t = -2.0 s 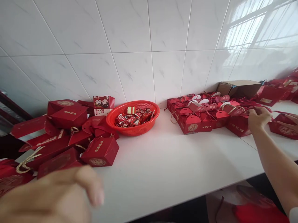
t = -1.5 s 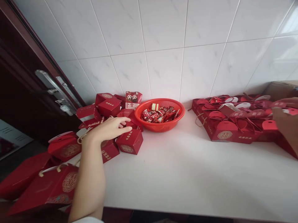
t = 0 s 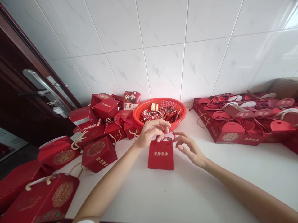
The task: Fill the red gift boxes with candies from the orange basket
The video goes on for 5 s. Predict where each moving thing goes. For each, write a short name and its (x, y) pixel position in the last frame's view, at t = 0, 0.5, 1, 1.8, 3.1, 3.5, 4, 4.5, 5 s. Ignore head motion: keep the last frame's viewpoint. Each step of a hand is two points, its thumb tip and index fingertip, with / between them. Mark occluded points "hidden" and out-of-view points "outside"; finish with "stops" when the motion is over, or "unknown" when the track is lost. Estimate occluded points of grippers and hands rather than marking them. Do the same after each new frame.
red gift box with red cord handles: (161, 153) (154, 174) (151, 164) (157, 158) (159, 158) (162, 161) (165, 156) (164, 155) (166, 153)
left hand: (163, 132)/(170, 128) (173, 158)/(176, 161) outside (176, 141)/(178, 143) (153, 138)/(155, 141) (158, 140)/(158, 142) (156, 136)/(156, 140) (158, 133)/(153, 142) (166, 140)/(153, 147)
right hand: (178, 145)/(172, 143) (169, 177)/(161, 147) (166, 179)/(155, 162) (173, 146)/(173, 150) (176, 157)/(168, 162) (179, 155)/(173, 165) (177, 147)/(168, 136) (175, 141)/(176, 141) (181, 133)/(177, 135)

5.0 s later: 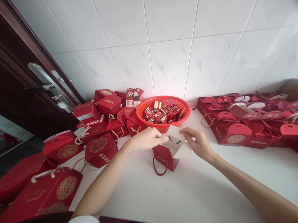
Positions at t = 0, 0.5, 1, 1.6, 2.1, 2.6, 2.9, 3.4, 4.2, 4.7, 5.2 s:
red gift box with red cord handles: (168, 152) (169, 154) (170, 147) stops
left hand: (169, 139)/(155, 146) (166, 164)/(172, 136) (170, 153)/(166, 139) (163, 126)/(166, 125) (163, 125)/(165, 122) (162, 107)/(166, 106) (162, 102)/(164, 102) (163, 101)/(166, 97) (163, 96)/(165, 100) (166, 100)/(168, 98) (167, 97)/(169, 90)
right hand: (185, 133)/(180, 135) (176, 139)/(178, 143) (182, 128)/(180, 133) (171, 102)/(171, 105) (171, 107)/(170, 108) (173, 102)/(173, 103) (172, 104)/(172, 100) (171, 102)/(170, 103) (172, 101)/(171, 101) (169, 107)/(170, 102) unknown

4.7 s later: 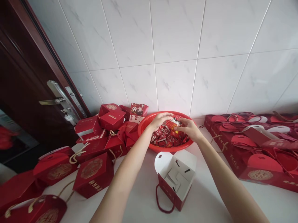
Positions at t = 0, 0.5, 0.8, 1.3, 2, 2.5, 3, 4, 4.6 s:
handful of red wrapped candies: (174, 127) (174, 123) (178, 125) (181, 124) (179, 121) (180, 122) (178, 123) (182, 122) (184, 121)
left hand: (171, 118)/(173, 116) (173, 116)/(175, 108) (177, 115)/(179, 109) unknown

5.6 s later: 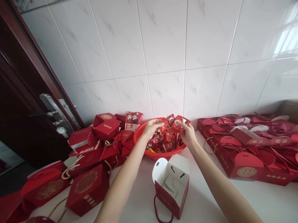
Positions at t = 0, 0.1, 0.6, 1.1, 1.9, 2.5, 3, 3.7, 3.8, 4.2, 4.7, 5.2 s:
red gift box with red cord handles: (172, 187) (172, 187) (173, 186) (175, 186) (174, 188) (175, 187) (177, 188) (177, 190) (177, 189) (181, 183) (182, 179) (184, 182)
handful of red wrapped candies: (176, 125) (174, 126) (180, 144) (179, 162) (169, 200) (169, 200) (169, 200) hidden hidden hidden hidden hidden
right hand: (177, 122)/(179, 121) (177, 123)/(179, 121) (174, 150)/(177, 139) (173, 158)/(174, 150) (169, 171)/(170, 171) (180, 188)/(175, 185) (189, 191)/(198, 196) (187, 185)/(186, 175) (186, 184)/(184, 171) (189, 182)/(188, 180) (209, 167)/(211, 163) (178, 167)/(184, 169)

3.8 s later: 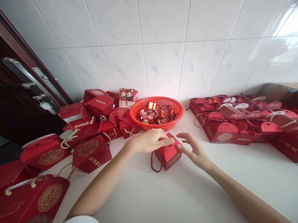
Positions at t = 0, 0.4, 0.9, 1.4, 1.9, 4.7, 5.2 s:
red gift box with red cord handles: (168, 152) (172, 149) (172, 147) (174, 148) (175, 145) (245, 133) (245, 133)
left hand: (173, 142)/(168, 145) (171, 148)/(174, 138) (171, 146)/(172, 134) (173, 128)/(175, 114) (182, 148)/(184, 117) unknown
right hand: (177, 144)/(176, 137) (179, 144)/(178, 144) (197, 129)/(198, 128) (173, 129)/(177, 131) (173, 130)/(174, 132) unknown

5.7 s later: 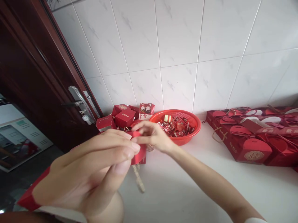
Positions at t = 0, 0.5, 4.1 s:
red gift box with twine handles: (136, 149) (190, 161) (190, 166)
left hand: (124, 151)/(133, 155) (196, 152)/(187, 127) (184, 152)/(180, 156)
right hand: (128, 142)/(132, 132) (181, 137)/(180, 134) unknown

